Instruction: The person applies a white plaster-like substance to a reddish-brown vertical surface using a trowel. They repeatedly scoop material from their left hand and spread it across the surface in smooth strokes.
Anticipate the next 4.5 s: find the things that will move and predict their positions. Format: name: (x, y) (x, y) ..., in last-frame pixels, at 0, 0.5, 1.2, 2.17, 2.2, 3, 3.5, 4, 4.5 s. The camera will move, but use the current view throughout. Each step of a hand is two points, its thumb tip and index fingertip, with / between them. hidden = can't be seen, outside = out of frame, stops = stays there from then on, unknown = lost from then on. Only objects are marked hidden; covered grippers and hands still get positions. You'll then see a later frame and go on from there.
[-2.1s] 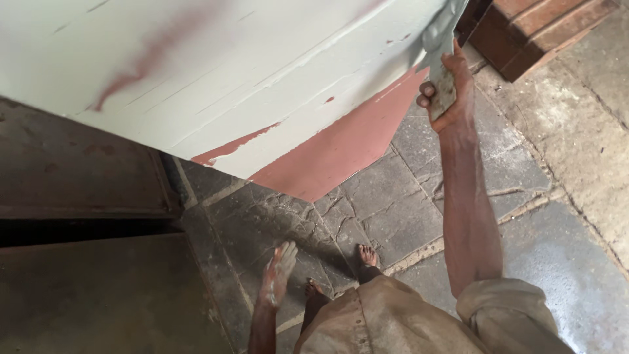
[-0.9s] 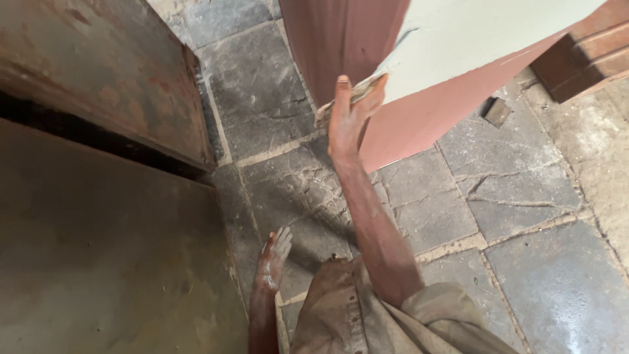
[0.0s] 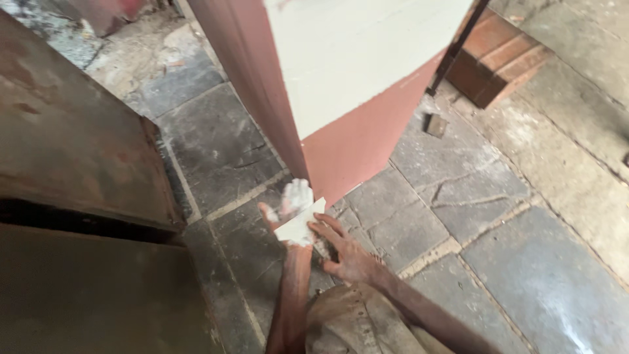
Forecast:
wide T-shaped putty trowel: (310, 226) (377, 195) (418, 89) (403, 180) (404, 187) (462, 53) (453, 44) (447, 52) (372, 105)
left hand: (259, 208)/(290, 185) (297, 193)/(326, 181) (288, 224)/(310, 210) (317, 180)/(350, 159) (317, 180)/(348, 160) (259, 272)/(280, 251) (261, 274)/(279, 252) (261, 268)/(280, 250) (261, 249)/(281, 231)
right hand: (330, 264)/(313, 226) (398, 206)/(373, 198) (418, 113)/(426, 87) (425, 191)/(403, 183) (422, 197)/(400, 189) (470, 48)/(460, 50) (457, 43)/(461, 27) (449, 54)/(448, 47) (372, 108)/(375, 90)

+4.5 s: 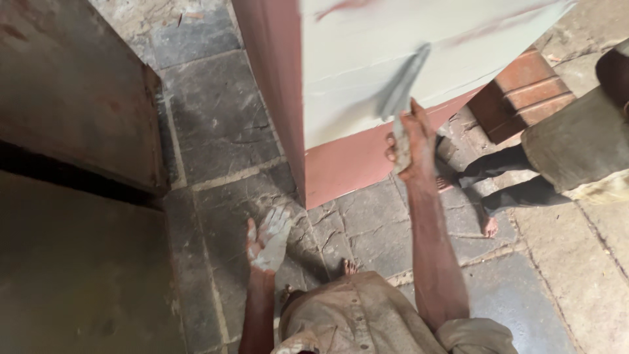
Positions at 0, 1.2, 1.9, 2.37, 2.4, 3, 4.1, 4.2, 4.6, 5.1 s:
wide T-shaped putty trowel: (403, 110) (327, 229) (447, 175) (527, 47) (529, 42) (519, 24) (326, 229) (350, 233) outside outside
left hand: (248, 223)/(273, 211) (226, 203)/(267, 172) (259, 200)/(299, 184) (227, 250)/(258, 235) (225, 250)/(256, 236) (227, 252)/(256, 239) (279, 190)/(316, 176) (283, 188)/(323, 177) (316, 206)/(354, 217) (395, 258)/(419, 272)
right hand: (403, 113)/(410, 96) (336, 264)/(326, 228) (463, 187)/(439, 172) (554, 36)/(525, 36) (559, 34)/(527, 33) (544, 6)/(521, 17) (328, 275)/(328, 235) (355, 280)/(355, 240) outside outside

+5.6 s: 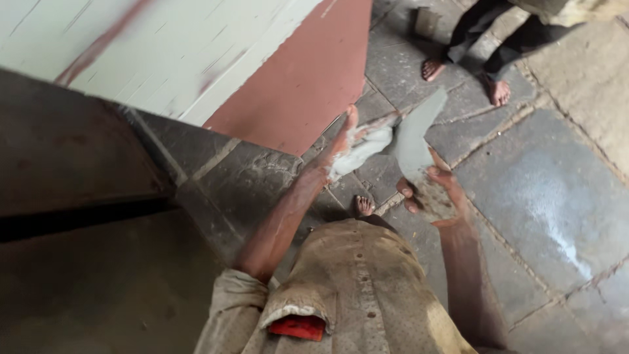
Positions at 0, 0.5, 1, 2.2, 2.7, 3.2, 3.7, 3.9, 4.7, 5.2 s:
wide T-shaped putty trowel: (417, 157) (326, 180) (299, 173) (337, 127) (347, 7) (349, 5) (288, 47) (259, 67) (221, 99) (285, 186)
left hand: (343, 107)/(403, 121) (309, 125)/(334, 96) (203, 115)/(264, 113) (235, 120)/(271, 118) (246, 204)/(270, 197) (248, 210)/(273, 204) (233, 225)/(257, 217) (221, 242)/(244, 230) (187, 215)/(212, 200) (256, 135)/(298, 137)
right hand: (433, 175)/(416, 148) (346, 211)/(312, 200) (322, 182)/(291, 167) (350, 131)/(340, 128) (345, 2)/outside outside (281, 52)/(297, 35) (250, 76)/(270, 61) (215, 126)/(230, 100) (299, 181)/(278, 181)

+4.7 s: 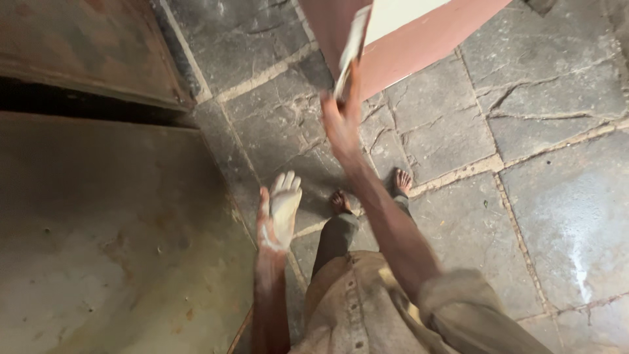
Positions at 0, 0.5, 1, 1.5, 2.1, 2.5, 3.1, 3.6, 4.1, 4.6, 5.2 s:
wide T-shaped putty trowel: (349, 59) (409, 222) (591, 61) (596, 2) (552, 30) (428, 73) (334, 103) (327, 202) (418, 202) (557, 56) (561, 4)
left hand: (259, 191)/(284, 173) (398, 146)/(429, 150) (357, 177)/(366, 172) (364, 198)/(365, 198) (359, 208)/(361, 208) (298, 229)/(307, 225) (258, 205)/(275, 193) (287, 166)/(327, 153) (401, 137)/(426, 142) (376, 165)/(380, 159) (367, 195)/(366, 194)
right hand: (327, 94)/(359, 63) (434, 228)/(396, 207) (590, 79)/(593, 50) (572, 23)/outside (532, 51)/(561, 23) (408, 92)/(435, 70) (311, 119)/(343, 98) (328, 241)/(333, 207) (437, 212)/(412, 187) (537, 84)/(561, 52) (542, 17)/outside

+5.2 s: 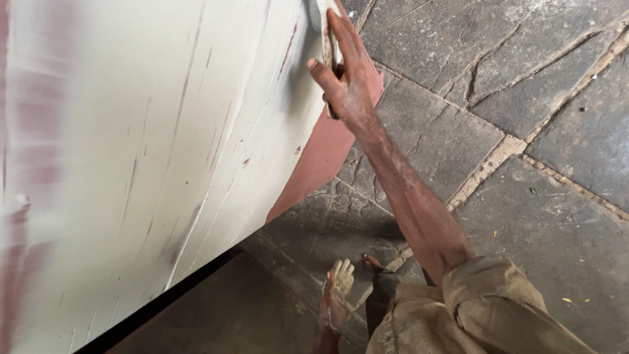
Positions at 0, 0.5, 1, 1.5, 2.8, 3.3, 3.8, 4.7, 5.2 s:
wide T-shaped putty trowel: (328, 41) (280, 161) (283, 258) (331, 293) (347, 110) (322, 36) (335, 167) (378, 211) (280, 64)
left hand: (327, 272)/(340, 261) (315, 292)/(328, 279) (253, 296)/(275, 263) (236, 290)/(269, 245) (297, 240)/(312, 220) (317, 274)/(332, 263) (289, 173)/(318, 151) (283, 214)/(319, 186) (277, 256)/(310, 230)
right hand: (316, 68)/(338, 25) (261, 174)/(284, 139) (302, 290)/(288, 250) (358, 337)/(335, 290) (369, 157)/(359, 100) (333, 68)/(320, 23) (364, 200)/(347, 155) (406, 234)/(376, 216) (294, 103)/(289, 47)

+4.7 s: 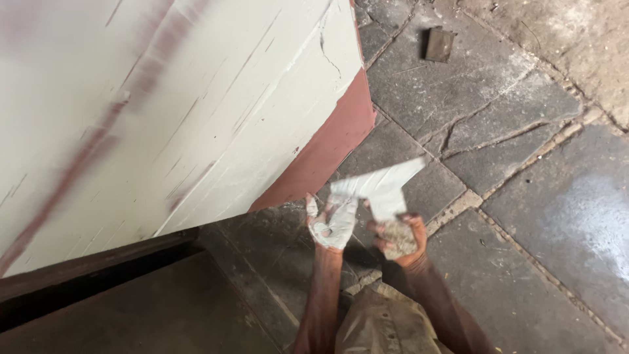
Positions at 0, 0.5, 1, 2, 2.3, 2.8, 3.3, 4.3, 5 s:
wide T-shaped putty trowel: (387, 201) (349, 58) (373, 100) (386, 139) (358, 64) (359, 56) (361, 65) (219, 264) (278, 270)
left hand: (302, 195)/(336, 176) (285, 237)/(317, 220) (292, 247)/(321, 232) (284, 241)/(313, 226) (279, 276)/(304, 260) (273, 278)/(297, 262) (264, 287)/(288, 269) (190, 266)/(215, 240) (196, 285)/(219, 241)
right hand: (410, 221)/(385, 205) (347, 92)/(364, 45) (361, 119)/(378, 92) (394, 149)/(384, 125) (356, 73)/(366, 40) (356, 64)/(367, 28) (359, 68)/(365, 39) (233, 281)/(218, 261) (305, 304)/(287, 265)

